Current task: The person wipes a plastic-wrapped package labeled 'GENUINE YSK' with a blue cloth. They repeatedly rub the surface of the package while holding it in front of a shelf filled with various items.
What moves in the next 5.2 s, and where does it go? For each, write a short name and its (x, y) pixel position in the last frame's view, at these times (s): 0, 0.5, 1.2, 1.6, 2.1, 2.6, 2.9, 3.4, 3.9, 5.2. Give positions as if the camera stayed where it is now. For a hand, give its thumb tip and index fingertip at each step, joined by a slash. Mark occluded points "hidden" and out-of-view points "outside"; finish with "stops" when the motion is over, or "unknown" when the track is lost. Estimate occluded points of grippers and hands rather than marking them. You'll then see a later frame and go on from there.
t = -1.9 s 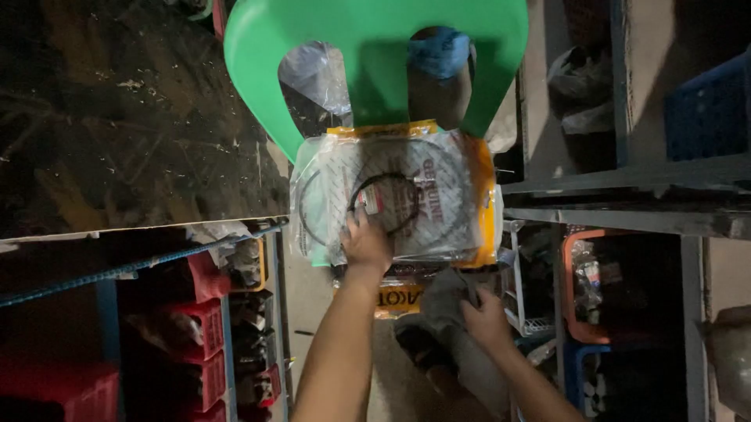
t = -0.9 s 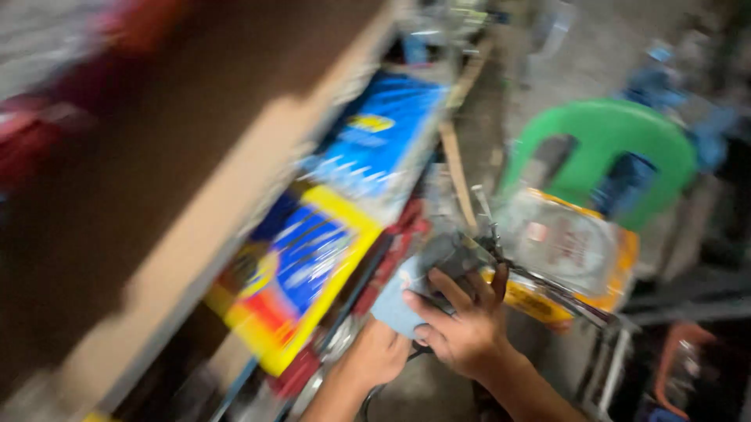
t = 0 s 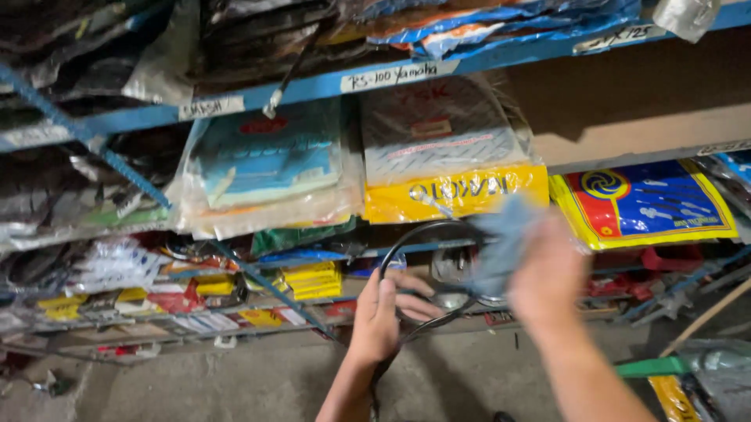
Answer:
blue cloth: (502, 246) (458, 286) (460, 254) (483, 293) (485, 315) (514, 321) (483, 298) (482, 286) (498, 284) (479, 271)
coiled black cable: (425, 275) (422, 295) (442, 283) (431, 282) (444, 309) (444, 292) (445, 285) (443, 279) (439, 297) (445, 290)
left hand: (385, 278)/(411, 278) (445, 271)/(435, 261) (423, 265)/(427, 258) (410, 266)/(414, 258) (450, 297)/(450, 284) (418, 274)/(423, 278) (433, 262)/(438, 257) (424, 256)/(421, 257) (407, 240)/(411, 244) (440, 274)/(434, 263)
right hand: (534, 221)/(523, 207) (446, 273)/(450, 267) (484, 249)/(464, 254) (488, 268)/(468, 276) (474, 289)/(487, 308) (504, 275)/(491, 294) (484, 264)/(461, 270) (493, 257)/(475, 270) (521, 261)/(506, 271) (481, 254)/(487, 254)

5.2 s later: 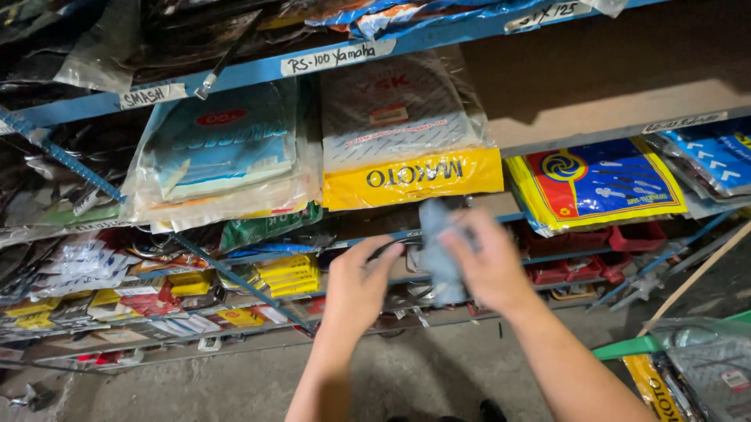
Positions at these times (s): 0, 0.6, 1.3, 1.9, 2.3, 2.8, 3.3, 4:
blue cloth: (439, 252) (418, 254) (436, 270) (445, 303) (432, 295) (463, 314) (437, 315) (438, 304)
coiled black cable: (405, 272) (404, 280) (392, 268) (403, 271) (402, 292) (411, 307) (389, 271) (383, 269)
left hand: (398, 256)/(394, 247) (389, 240)/(391, 239) (375, 251)/(385, 245) (384, 251)/(397, 264) (397, 256)/(411, 267) (411, 273)/(421, 281) (358, 232)/(371, 249) (360, 224)/(369, 237)
right hand: (440, 235)/(446, 236) (419, 251)/(426, 251) (451, 239)/(448, 232) (432, 260)/(422, 264) (440, 250)/(429, 268) (438, 261)/(425, 266) (441, 274)/(417, 275) (443, 259)/(422, 276)

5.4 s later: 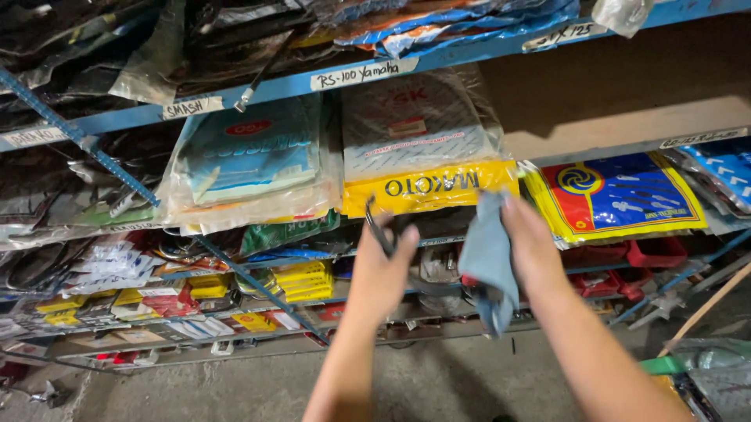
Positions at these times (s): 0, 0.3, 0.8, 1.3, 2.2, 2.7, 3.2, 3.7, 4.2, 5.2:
blue cloth: (489, 260) (453, 125) (442, 144) (432, 177) (498, 281) (591, 382) (726, 418) outside outside (711, 282)
coiled black cable: (420, 252) (405, 147) (406, 133) (415, 132) (423, 123) stops
GENUINE YSK cable package: (718, 381) (718, 381) (718, 381) (718, 381) (718, 381) (718, 381) (718, 381) (718, 381) (674, 411) (698, 293)
left hand: (411, 232)/(390, 215) (377, 152)/(314, 132) (418, 168)/(418, 163) (405, 165)/(410, 151) (468, 255)/(468, 222) (580, 336)/(574, 331) outside/(722, 419) outside (615, 409)/(607, 413) (624, 278)/(629, 261)
right hand: (495, 207)/(481, 200) (471, 98)/(461, 111) (455, 124)/(451, 121) (453, 174)/(442, 164) (510, 260)/(500, 226) outside/(611, 400) (724, 421)/(701, 415) outside outside (696, 294)/outside

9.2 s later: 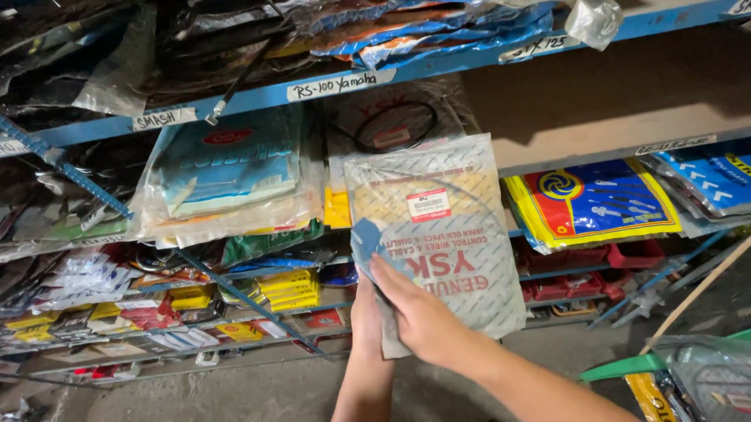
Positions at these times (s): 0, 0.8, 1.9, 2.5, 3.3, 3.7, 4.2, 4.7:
blue cloth: (367, 244) (387, 297) (381, 240) (383, 254) (478, 324) (513, 283) (505, 288) (409, 256)
GENUINE YSK cable package: (434, 243) (420, 231) (429, 240) (416, 255) (392, 315) (429, 221) (424, 237) (423, 233)
left hand: (359, 272)/(380, 254) (346, 263)/(376, 254) (365, 272)/(348, 250) (368, 264)/(360, 243) (394, 262)/(382, 230) (382, 289)/(379, 247) (380, 289)/(388, 277) (387, 284)/(390, 267)
right hand: (399, 314)/(369, 263) (422, 343)/(392, 321) (423, 284)/(380, 254) (417, 320)/(387, 274) (481, 266)/(479, 254) (515, 245)/(510, 241) (509, 251)/(502, 241) (434, 264)/(420, 233)

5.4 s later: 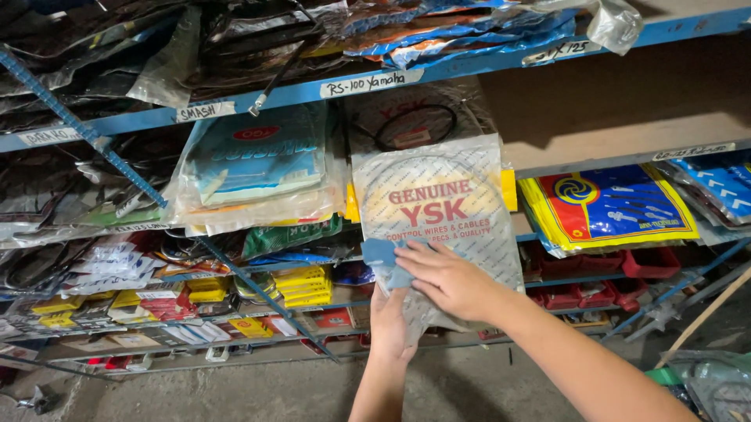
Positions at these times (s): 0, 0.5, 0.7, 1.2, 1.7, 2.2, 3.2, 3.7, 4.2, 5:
blue cloth: (385, 260) (451, 190) (374, 235) (452, 160) (385, 186) (396, 165) (361, 197) (464, 171) (472, 189) (494, 271)
GENUINE YSK cable package: (437, 232) (431, 233) (430, 229) (434, 236) (427, 234) (431, 234) (442, 243) (438, 245) (435, 248) (424, 251)
left hand: (404, 283)/(399, 257) (399, 281)/(391, 266) (398, 283)/(390, 263) (405, 289)/(366, 259) (383, 267)/(353, 232) (386, 274)/(367, 235) (401, 283)/(375, 259) (399, 286)/(377, 260) (393, 281)/(373, 257) (373, 285)/(356, 257)
right hand: (414, 283)/(393, 261) (448, 218)/(445, 217) (394, 271)/(378, 254) (450, 189)/(448, 172) (392, 218)/(381, 202) (388, 195)/(388, 178) (369, 230)/(352, 210) (463, 207)/(446, 177) (485, 231)/(473, 204) (505, 285)/(500, 275)

